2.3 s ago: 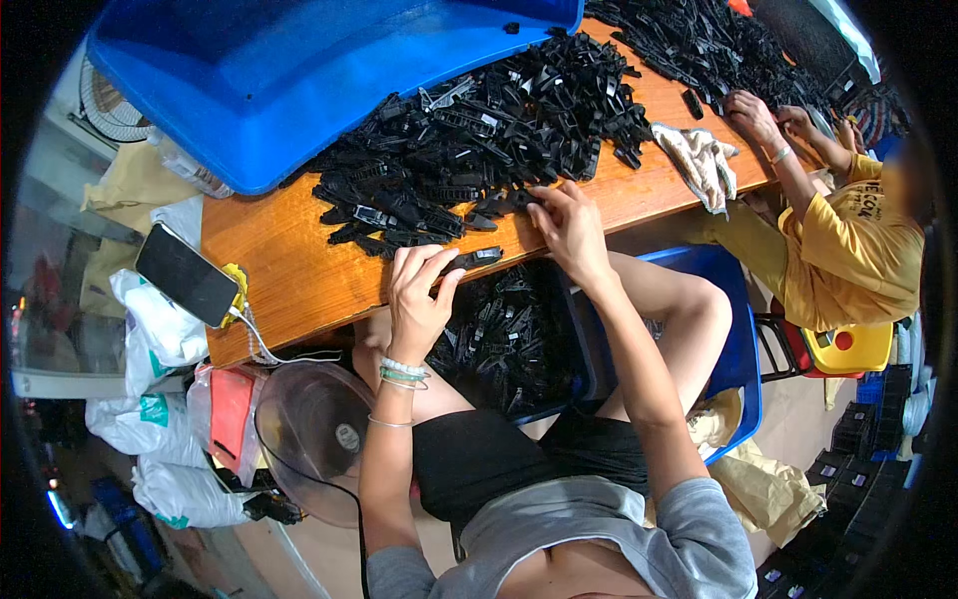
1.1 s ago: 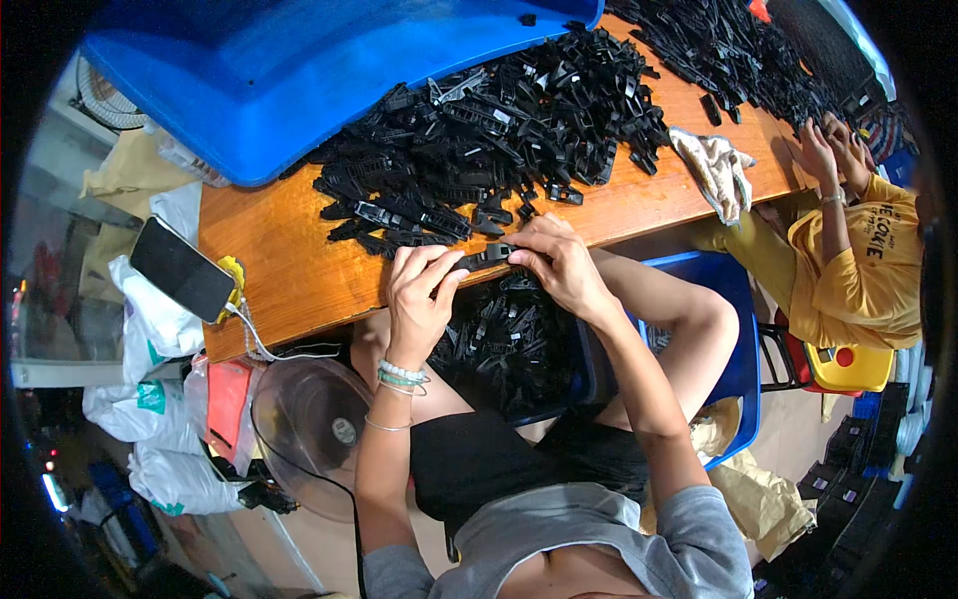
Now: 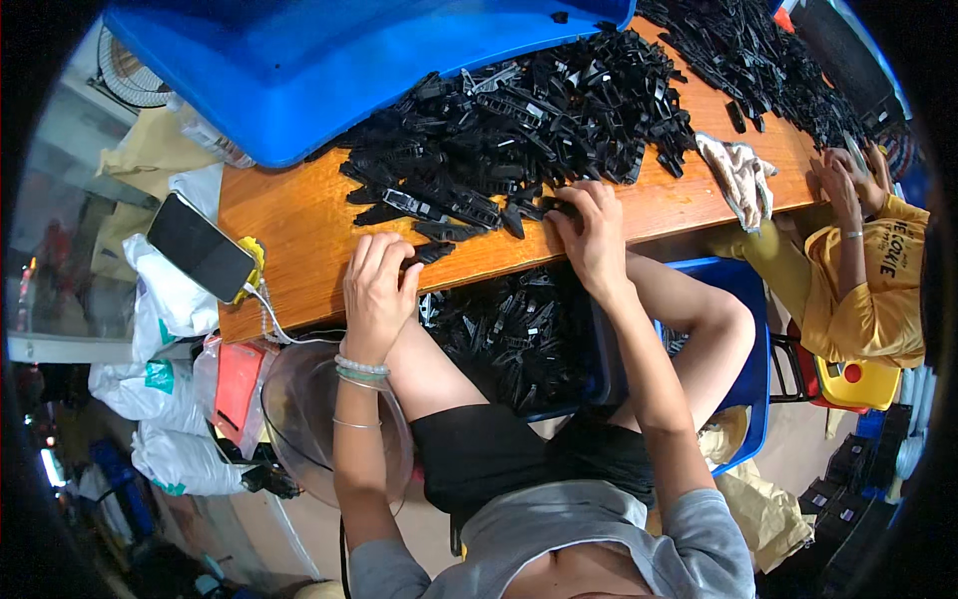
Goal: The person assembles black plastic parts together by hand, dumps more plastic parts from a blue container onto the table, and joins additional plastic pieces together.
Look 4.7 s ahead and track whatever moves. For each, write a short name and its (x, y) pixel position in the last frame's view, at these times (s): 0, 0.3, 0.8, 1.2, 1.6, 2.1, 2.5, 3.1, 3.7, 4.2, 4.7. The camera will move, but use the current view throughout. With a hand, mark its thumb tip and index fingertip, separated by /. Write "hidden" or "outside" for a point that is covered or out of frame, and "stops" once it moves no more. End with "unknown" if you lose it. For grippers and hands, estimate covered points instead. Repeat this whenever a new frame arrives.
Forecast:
long black plastic buckle base: (427, 253) (428, 251) (485, 262) (489, 266) (484, 271) hidden hidden hidden hidden hidden hidden
small black plastic clip: (563, 207) (572, 221) (518, 257) (519, 265) (500, 269) hidden hidden hidden hidden hidden hidden
long black plastic buckle base: (452, 231) (452, 231) (452, 231) (452, 231) (452, 231) (483, 239) (406, 324) (348, 392) (489, 254) (475, 261) hidden
small black plastic clip: hidden hidden hidden hidden hidden (551, 212) (545, 207) (587, 184) (531, 247) (498, 259) hidden
left hand: (413, 262)/(407, 247) (452, 266)/(425, 233) (477, 273)/(471, 251) (481, 277)/(474, 255) (489, 285)/(480, 267) (470, 251)/(465, 230) (457, 291)/(450, 280) (358, 403)/(336, 380) (490, 265)/(480, 245) (492, 275)/(487, 253) (471, 230)/(479, 212)
right hand: (556, 212)/(561, 191) (583, 215)/(564, 201) (529, 269)/(526, 247) (531, 274)/(526, 251) (512, 282)/(504, 258) (544, 220)/(550, 216) (554, 218)/(558, 212) (591, 195)/(591, 166) (532, 256)/(529, 229) (514, 268)/(506, 247) (521, 226)/(521, 205)

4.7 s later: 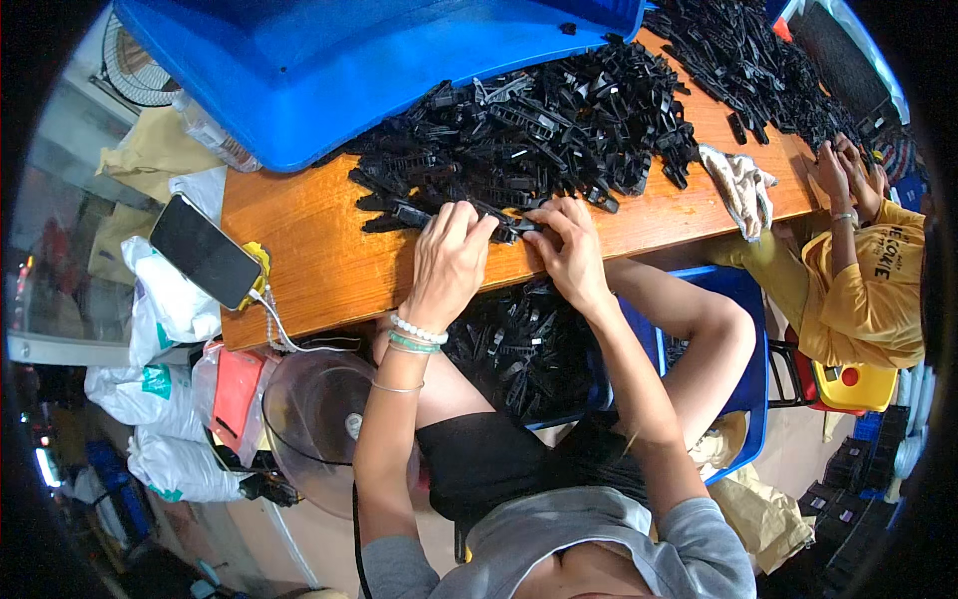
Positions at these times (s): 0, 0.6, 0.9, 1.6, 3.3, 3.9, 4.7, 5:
long black buckle base with metal insert: (416, 217) (343, 350) (341, 422) (498, 246) hidden hidden hidden hidden
small black plastic clip: (524, 226) (562, 201) (555, 198) (558, 229) hidden hidden hidden hidden
long black plastic buckle base: hidden (424, 232) (424, 232) (424, 232) (368, 314) (358, 299) (462, 273) (460, 272)
small black plastic clip: hidden hidden hidden hidden (542, 220) (543, 231) (493, 273) (482, 274)
left hand: (482, 238)/(490, 220) (345, 370)/(330, 351) (339, 440)/(331, 425) (502, 278)/(497, 265) (375, 323)/(360, 304) (376, 309)/(354, 298) (445, 277)/(433, 267) (455, 277)/(446, 268)
right hand: (530, 235)/(530, 214) (566, 209)/(563, 186) (562, 205)/(555, 183) (557, 239)/(561, 220) (547, 228)/(548, 209) (544, 232)/(550, 214) (508, 287)/(506, 267) (499, 288)/(497, 268)

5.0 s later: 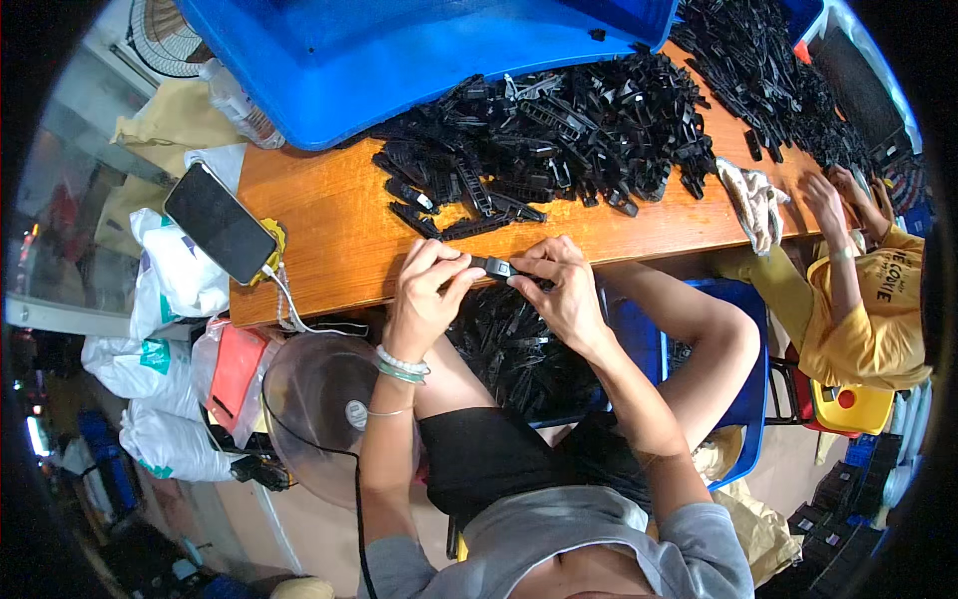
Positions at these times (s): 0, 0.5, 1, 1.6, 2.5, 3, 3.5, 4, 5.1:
long black plastic buckle base: (474, 228) (489, 243) (337, 409) (382, 367) (499, 260) hidden hidden hidden hidden
small black plastic clip: hidden (599, 202) (583, 214) (560, 230) (517, 263) hidden hidden hidden hidden
long black plastic buckle base: (415, 220) (415, 220) (415, 220) (415, 220) (415, 220) (415, 220) (390, 342) (421, 304) hidden
small black plastic clip: hidden hidden hidden (619, 210) (619, 210) (619, 202) (585, 226) (545, 251) hidden
left hand: (474, 269)/(465, 259) (473, 250)/(466, 243) (345, 402)/(338, 402) (420, 254)/(408, 236) (488, 272)/(488, 251) (413, 259)/(418, 242) (383, 349)/(378, 336) (414, 315)/(403, 302) (456, 211)/(472, 185)
right hand: (516, 283)/(516, 263) (589, 210)/(595, 194) (585, 189)/(592, 187) (563, 241)/(568, 215) (529, 280)/(532, 254) (620, 212)/(632, 199) (599, 221)/(585, 215) (547, 259)/(545, 236) (569, 205)/(574, 192)

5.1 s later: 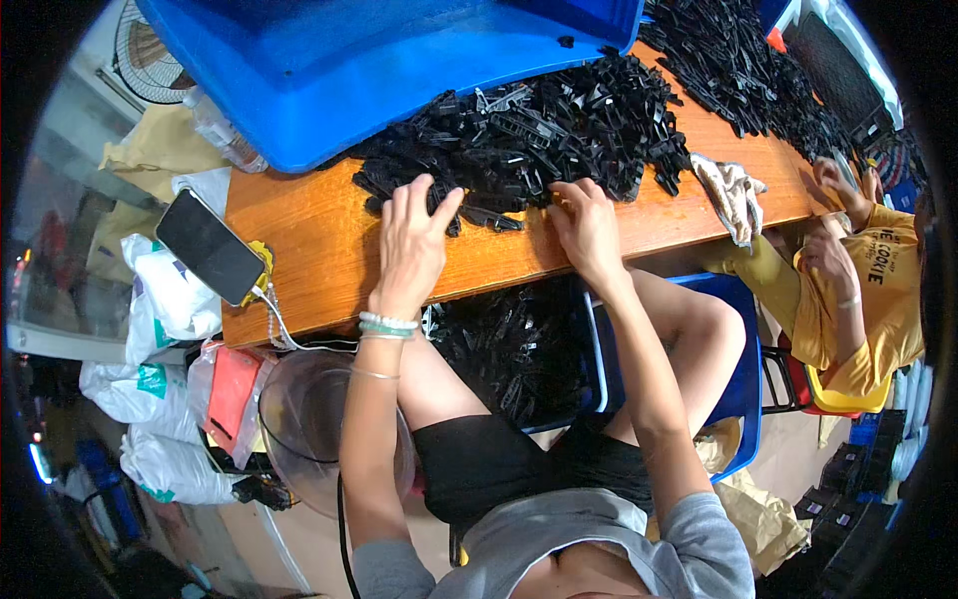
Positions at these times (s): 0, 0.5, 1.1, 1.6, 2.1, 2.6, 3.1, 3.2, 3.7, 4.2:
long black plastic buckle base: (448, 213) (472, 246) (330, 411) (462, 280) (480, 279) hidden hidden hidden hidden hidden
small black plastic clip: (560, 198) (543, 213) (561, 215) (533, 247) (502, 272) hidden hidden hidden hidden hidden
long black plastic buckle base: (491, 219) (491, 219) (491, 219) (491, 219) (491, 219) (491, 219) (471, 233) (445, 261) (348, 419) (495, 249)
small black plastic clip: hidden hidden hidden hidden hidden hidden hidden hidden (547, 206) (543, 227)
left hand: (435, 224)/(449, 198) (464, 257)/(464, 249) (334, 417)/(323, 406) (457, 286)/(444, 276) (471, 282)/(461, 273) (479, 245)/(478, 225) (459, 251)/(451, 247) (436, 278)/(427, 269) (336, 426)/(337, 419) (489, 261)/(482, 243)
right hand: (545, 211)/(549, 197) (550, 219)/(556, 204) (557, 225)/(562, 210) (543, 262)/(542, 239) (514, 289)/(508, 262) (556, 251)/(553, 238) (583, 202)/(578, 176) (577, 210)/(570, 184) (550, 214)/(553, 202) (541, 240)/(546, 219)

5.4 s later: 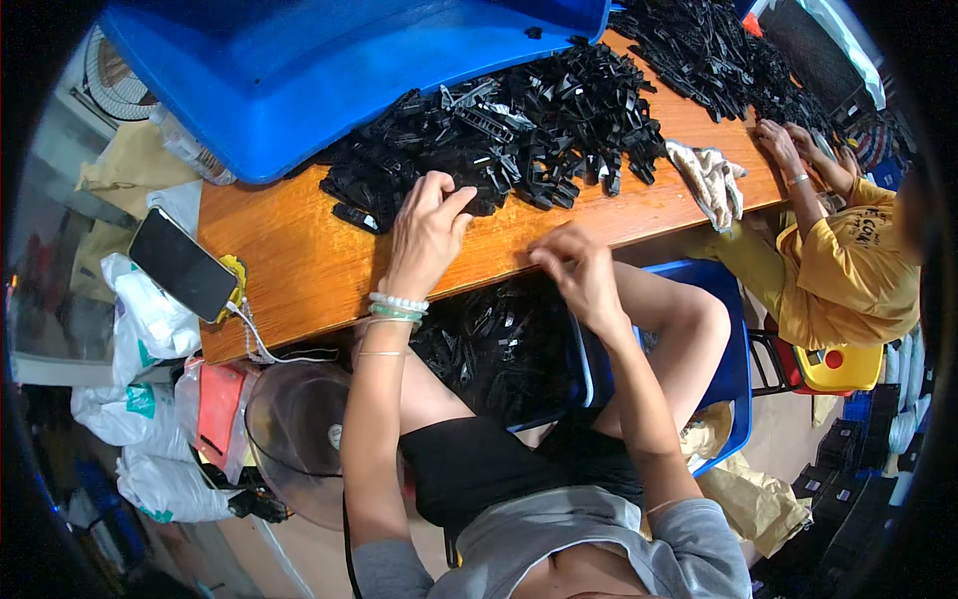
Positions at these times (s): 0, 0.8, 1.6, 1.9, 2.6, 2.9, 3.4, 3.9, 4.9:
small black plastic clip: hidden (551, 197) (496, 240) (500, 245) hidden hidden hidden hidden hidden
long black plastic buckle base: hidden hidden hidden hidden hidden hidden (306, 338) (336, 369) (456, 264)
small black plastic clip: hidden hidden hidden hidden (471, 207) (477, 209) (503, 203) (531, 197) (479, 252)
left hand: (470, 220)/(466, 192) (340, 394)/(334, 383) (464, 266)/(459, 248) (467, 263)/(462, 248) (451, 183)/(444, 159) (471, 180)/(467, 158) (297, 344)/(275, 319) (337, 375)/(323, 364) (449, 271)/(443, 256)
right hand: (539, 259)/(539, 247) (548, 208)/(551, 188) (506, 249)/(502, 229) (509, 249)/(503, 231) (484, 219)/(486, 206) (481, 224)/(483, 213) (504, 195)/(506, 172) (545, 196)/(528, 181) (491, 261)/(488, 245)

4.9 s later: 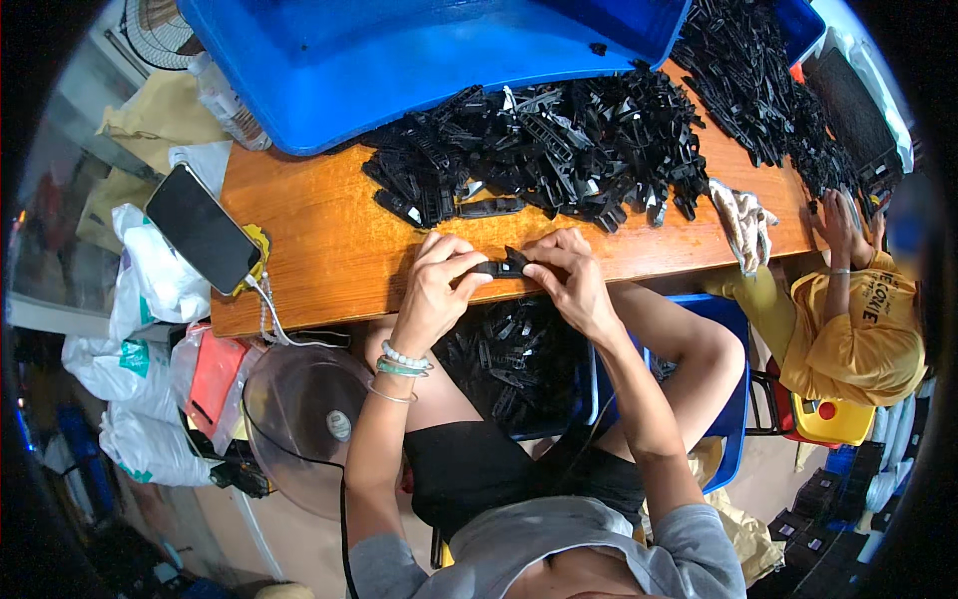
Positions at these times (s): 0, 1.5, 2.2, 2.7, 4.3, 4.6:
long black plastic buckle base: (491, 207) (485, 253) (472, 251) (474, 261) hidden hidden
long black plastic buckle base: hidden hidden hidden hidden (420, 224) (394, 271)
left hand: (485, 276)/(480, 260) (496, 252)/(492, 241) (463, 262)/(457, 244) (466, 271)/(456, 249) (421, 237)/(413, 222) (384, 292)/(373, 279)
right hand: (528, 271)/(527, 255) (604, 224)/(606, 217) (565, 231)/(542, 216) (542, 236)/(541, 214) (510, 227)/(521, 209) (507, 236)/(512, 214)

